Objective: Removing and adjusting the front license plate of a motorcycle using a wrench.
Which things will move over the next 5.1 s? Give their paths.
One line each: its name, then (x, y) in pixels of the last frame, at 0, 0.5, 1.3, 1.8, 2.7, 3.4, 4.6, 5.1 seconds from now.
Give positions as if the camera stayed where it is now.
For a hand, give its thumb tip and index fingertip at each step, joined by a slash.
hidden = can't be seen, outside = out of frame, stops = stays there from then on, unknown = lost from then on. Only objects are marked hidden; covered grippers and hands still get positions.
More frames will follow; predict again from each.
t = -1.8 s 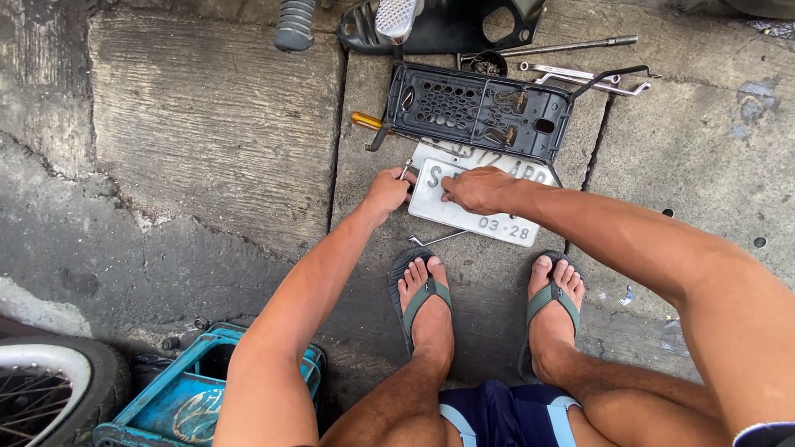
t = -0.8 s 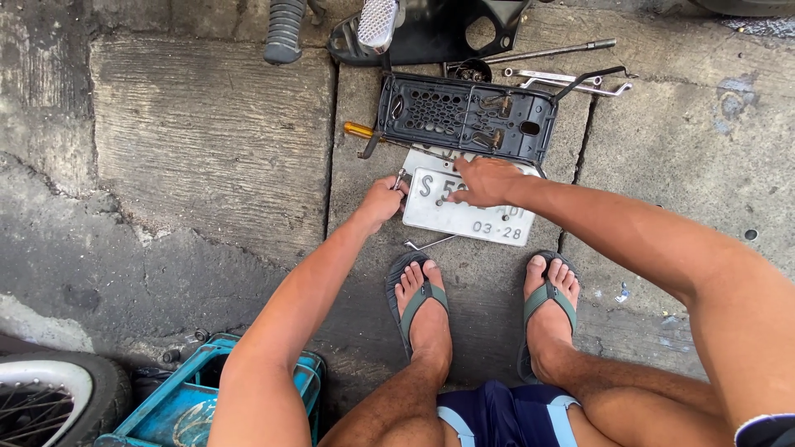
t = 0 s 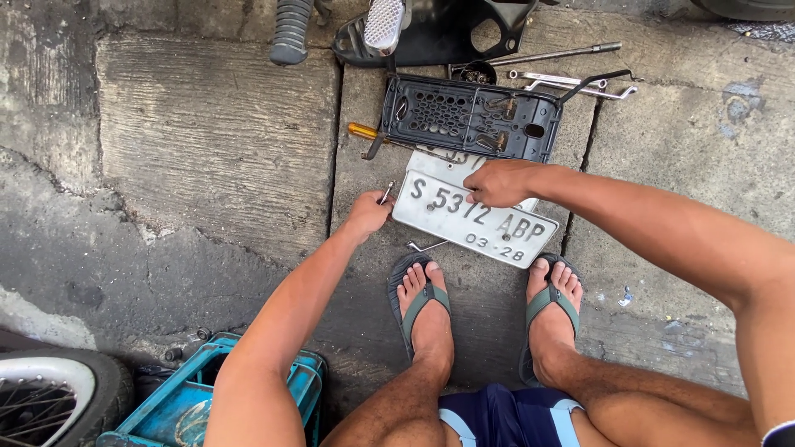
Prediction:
white license plate with bolts: (475, 220) (482, 177) (430, 193) (404, 156) (431, 92) (406, 76) (387, 77) (392, 81)
small silver combination wrench: (385, 194) (382, 178) (387, 173) (334, 109) (382, 49) (352, 41) (345, 46) (344, 47)
left hand: (390, 203)/(394, 204) (384, 177)/(393, 185) (406, 167)/(415, 186) (351, 108)/(363, 127) (393, 44)/(410, 74) (364, 34)/(382, 59) (356, 38)/(375, 53) (356, 37)/(375, 56)
right hand: (468, 198)/(485, 202) (485, 158)/(501, 168) (508, 154)/(483, 172) (600, 93)/(590, 89) (525, 85)/(501, 55) (448, 196)/(438, 176) (452, 178)/(442, 170) (445, 188)/(436, 172)

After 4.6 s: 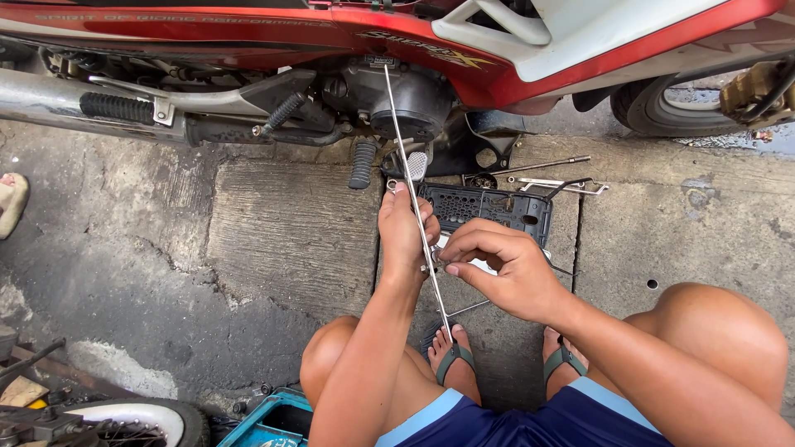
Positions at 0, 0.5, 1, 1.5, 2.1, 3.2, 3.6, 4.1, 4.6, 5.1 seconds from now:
white license plate with bolts: (416, 209) (418, 210) (414, 207) (413, 205) (414, 207) (402, 191) (416, 205) (440, 197) (503, 194) (523, 207)
small silver combination wrench: (393, 189) (392, 189) (393, 187) (389, 186) (390, 187) (371, 191) (373, 204) (372, 229) (397, 220) (375, 230)
left hand: (399, 184)/(409, 191) (399, 184)/(409, 193) (401, 182)/(409, 190) (396, 181)/(408, 189) (397, 183)/(407, 194) (376, 187)/(388, 201) (384, 195)/(395, 206) (384, 211)/(400, 218) (393, 201)/(397, 196) (373, 214)/(365, 202)
right hand: (449, 263)/(443, 259) (445, 268)/(439, 260) (442, 265)/(440, 264) (448, 262)/(443, 252) (440, 270)/(441, 258) (440, 306)/(443, 240) (430, 290)/(452, 263) (471, 247)/(491, 249) (563, 245)/(591, 226) (622, 264)/(649, 236)

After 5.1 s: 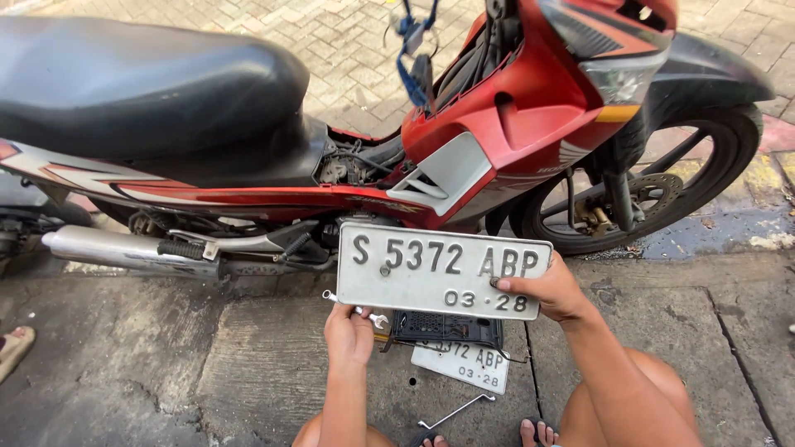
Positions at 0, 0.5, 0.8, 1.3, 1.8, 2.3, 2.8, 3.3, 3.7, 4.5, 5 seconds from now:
white license plate with bolts: (443, 271) (540, 379) outside hidden hidden hidden outside outside outside outside outside
small silver combination wrench: (355, 308) (376, 351) (435, 431) hidden outside outside outside outside outside outside outside
left hand: (354, 296)/(349, 288) (398, 355)/(399, 340) (481, 440)/(470, 415) unknown
right hand: (491, 283)/(500, 267) (677, 388)/(643, 359) unknown

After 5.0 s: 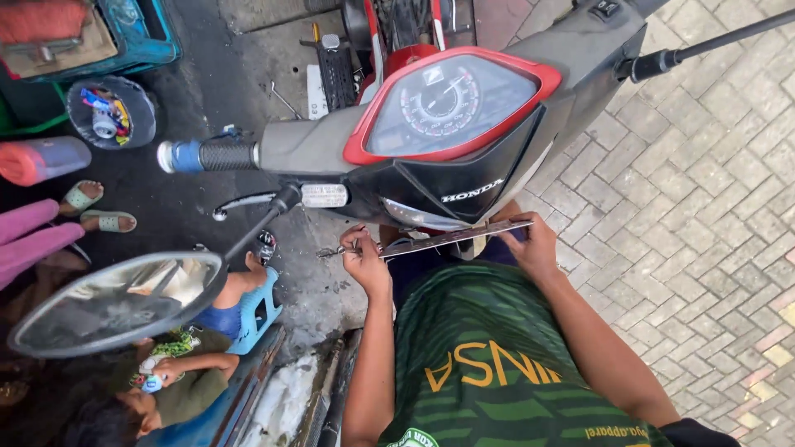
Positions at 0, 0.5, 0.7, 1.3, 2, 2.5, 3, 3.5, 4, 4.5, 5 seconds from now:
white license plate with bolts: (455, 237) (450, 238) (450, 240) (451, 238) (449, 243) (472, 231) (450, 216) (450, 210) (450, 216) (448, 209) (449, 206)
small silver combination wrench: (342, 251) (340, 237) (339, 235) (341, 236) (334, 240) (330, 243) (331, 230) (334, 240) (370, 226) (367, 219) (358, 220)
left hand: (364, 234)/(363, 237) (366, 229)/(369, 236) (366, 223)/(373, 234) (365, 224)/(370, 232) (361, 215)/(354, 206) (365, 219)/(356, 209) (332, 218)/(328, 218) (330, 228)/(329, 226) (418, 239)/(373, 218) (410, 226)/(376, 218) (391, 223)/(370, 219)
right hand: (496, 231)/(514, 219) (494, 226)/(513, 215) (495, 228)/(514, 217) (492, 226)/(512, 214) (496, 223)/(517, 219) (496, 222)/(523, 221) (509, 211)/(528, 206) (549, 194)/(541, 199) (490, 229)/(521, 197) (483, 220)/(519, 205) (533, 195)/(535, 193)

